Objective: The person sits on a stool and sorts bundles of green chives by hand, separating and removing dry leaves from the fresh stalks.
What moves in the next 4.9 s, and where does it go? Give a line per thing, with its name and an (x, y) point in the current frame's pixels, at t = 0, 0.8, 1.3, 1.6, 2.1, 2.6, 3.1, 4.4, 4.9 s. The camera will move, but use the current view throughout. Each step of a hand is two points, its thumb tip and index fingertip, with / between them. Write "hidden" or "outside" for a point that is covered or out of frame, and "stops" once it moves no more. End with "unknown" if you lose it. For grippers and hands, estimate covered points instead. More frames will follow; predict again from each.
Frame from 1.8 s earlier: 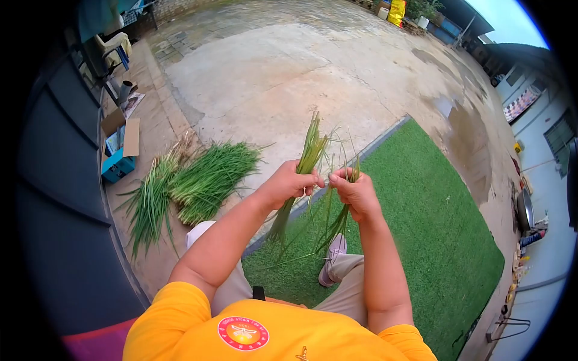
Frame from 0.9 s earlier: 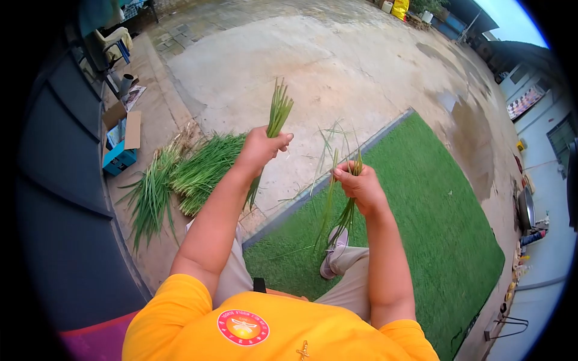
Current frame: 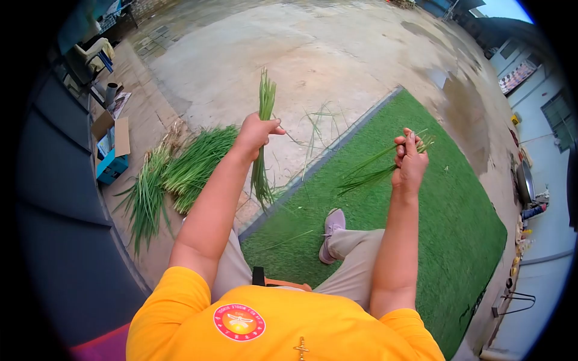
bunch of green chives with untrimmed ends: (262, 134) (261, 160) (252, 158) (279, 166) (285, 165) (275, 155) (267, 151) (271, 155) (203, 144)
bunch of cleaned green chives: (393, 166) (384, 163) (396, 158) (344, 170) (337, 168) (337, 166) (341, 160) (338, 157) (395, 166)
left hand: (278, 122)/(278, 119) (281, 163)/(283, 163) (271, 148)/(274, 134) (297, 166)/(304, 158) (305, 155)/(310, 157) (293, 145)/(294, 144) (290, 149)/(289, 147) (290, 148)/(290, 148) (213, 117)/(215, 118)
right hand: (409, 134)/(405, 131) (406, 135)/(398, 132) (409, 132)/(399, 132) (339, 130)/(334, 133) (326, 134)/(327, 139) (332, 132)/(330, 134) (321, 139)/(320, 137) (336, 119)/(330, 122) (417, 134)/(410, 134)

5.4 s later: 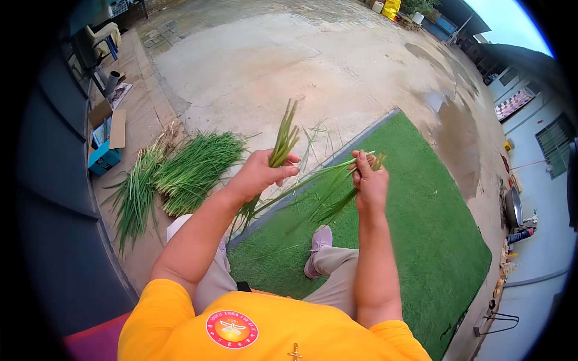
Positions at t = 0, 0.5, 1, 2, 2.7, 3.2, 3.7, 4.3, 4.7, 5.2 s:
bunch of green chives with untrimmed ends: (271, 169) (277, 170) (240, 162) (290, 186) (267, 169) (284, 180) (287, 190) (278, 184) (224, 144) (292, 189)
bunch of cleaned green chives: (354, 191) (342, 184) (368, 187) (367, 187) (375, 183) (353, 182) (337, 193) (318, 185) (350, 185) (334, 195)
left hand: (298, 171)/(297, 163) (288, 175)/(294, 173) (266, 160)/(265, 160) (301, 192)/(296, 189) (280, 176)/(279, 173) (306, 191)/(304, 181) (299, 203)/(304, 200) (296, 198)/(303, 196) (244, 140)/(243, 129) (313, 196)/(317, 186)
right hand: (362, 152)/(355, 154) (345, 148)/(338, 151) (395, 159)/(389, 157) (391, 155)/(386, 155) (401, 160)/(396, 158) (370, 151)/(364, 152) (339, 157)/(332, 161) (320, 164)/(320, 166) (373, 154)/(367, 155) (346, 157)/(337, 160)

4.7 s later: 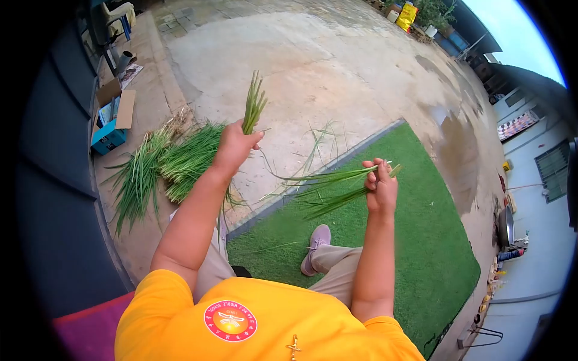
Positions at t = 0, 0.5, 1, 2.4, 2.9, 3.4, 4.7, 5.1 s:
bunch of green chives with untrimmed ends: (244, 135) (306, 186) (268, 176) (299, 192) (282, 176) (276, 171) (291, 201) (286, 194)
bunch of cleaned green chives: (359, 188) (345, 195) (386, 195) (342, 201) (350, 196) (352, 191) (339, 201) (339, 200)
left hand: (264, 134)/(264, 123) (327, 194)/(330, 185) (287, 183)/(288, 183) (317, 193)/(319, 193) (301, 175)/(301, 176) (296, 174)/(293, 171) (308, 208)/(312, 208) (306, 191)/(313, 192)
right hand: (384, 161)/(377, 161) (360, 161)/(351, 163) (415, 177)/(408, 173) (336, 168)/(335, 173) (352, 165)/(350, 167) (349, 159)/(349, 156) (340, 164)/(333, 164) (337, 168)/(335, 170)

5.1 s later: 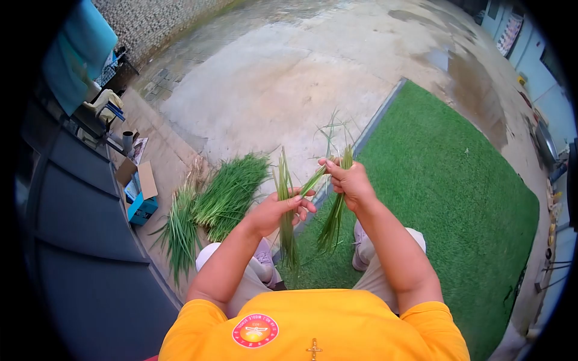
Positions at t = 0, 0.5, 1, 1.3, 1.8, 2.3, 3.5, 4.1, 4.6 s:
bunch of green chives with untrimmed ends: (285, 208) (276, 201) (284, 202) (286, 197) (291, 188) (272, 186) (290, 188) (284, 187) (280, 186)
bunch of cleaned green chives: (340, 194) (352, 183) (343, 192) (340, 193) (341, 184) (345, 178) (336, 187) (339, 191) (337, 195)
left hand: (302, 198)/(312, 196) (293, 195)/(299, 196) (300, 190)/(306, 193) (302, 183)/(306, 191) (308, 175)/(309, 181) (284, 169)/(289, 175) (302, 168)/(305, 172) (307, 181)/(306, 180) (302, 183)/(301, 185)
right hand: (326, 164)/(326, 166) (341, 151)/(341, 155) (325, 171)/(326, 170) (325, 167)/(328, 169) (347, 144)/(346, 147) (327, 148)/(328, 144) (314, 163)/(322, 168) (316, 166)/(327, 173) (310, 180)/(321, 182)

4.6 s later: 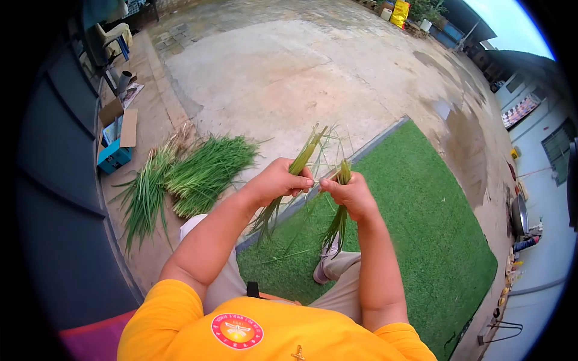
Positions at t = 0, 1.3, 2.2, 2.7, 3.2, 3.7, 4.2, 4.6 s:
bunch of green chives with untrimmed ends: (289, 179) (274, 179) (281, 178) (271, 176) (275, 185) (289, 184) (232, 155) (235, 150)
bunch of cleaned green chives: (342, 204) (393, 198) (365, 196) (372, 186) (367, 183) (350, 192) (397, 197) (381, 199)
left hand: (313, 182)/(311, 184) (296, 186)/(299, 187) (298, 171)/(306, 169) (287, 168)/(296, 165) (293, 178)/(304, 180) (308, 174)/(314, 180) (250, 148)/(252, 151) (253, 141)/(258, 139)
right hand: (321, 182)/(329, 187) (418, 168)/(411, 167) (374, 159)/(369, 158) (396, 152)/(390, 152) (378, 151)/(368, 151) (361, 152)/(357, 156) (418, 167)/(412, 168) (395, 164)/(390, 166)

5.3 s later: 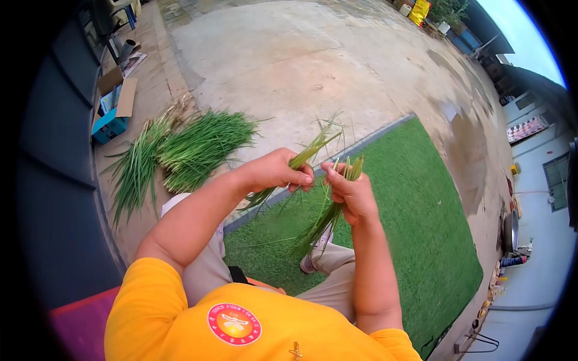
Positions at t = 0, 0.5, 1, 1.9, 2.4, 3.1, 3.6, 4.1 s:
bunch of green chives with untrimmed ends: (287, 170) (252, 130) (290, 172) (285, 171) (298, 183) (256, 154) (279, 173) (275, 178)
bunch of cleaned green chives: (337, 203) (339, 208) (336, 199) (339, 200) (340, 199) (385, 195) (342, 196) (343, 195)
left hand: (314, 182)/(312, 181) (282, 133)/(282, 134) (316, 176)/(308, 180) (314, 178)/(314, 177) (322, 191)/(325, 191) (276, 155)/(285, 156) (300, 175)/(308, 174) (297, 178)/(303, 182)
right hand: (330, 170)/(327, 167) (321, 188)/(318, 181) (319, 180)/(323, 169) (344, 164)/(344, 163) (347, 162)/(348, 162) (424, 174)/(422, 170) (354, 152)/(346, 156) (354, 156)/(354, 159)

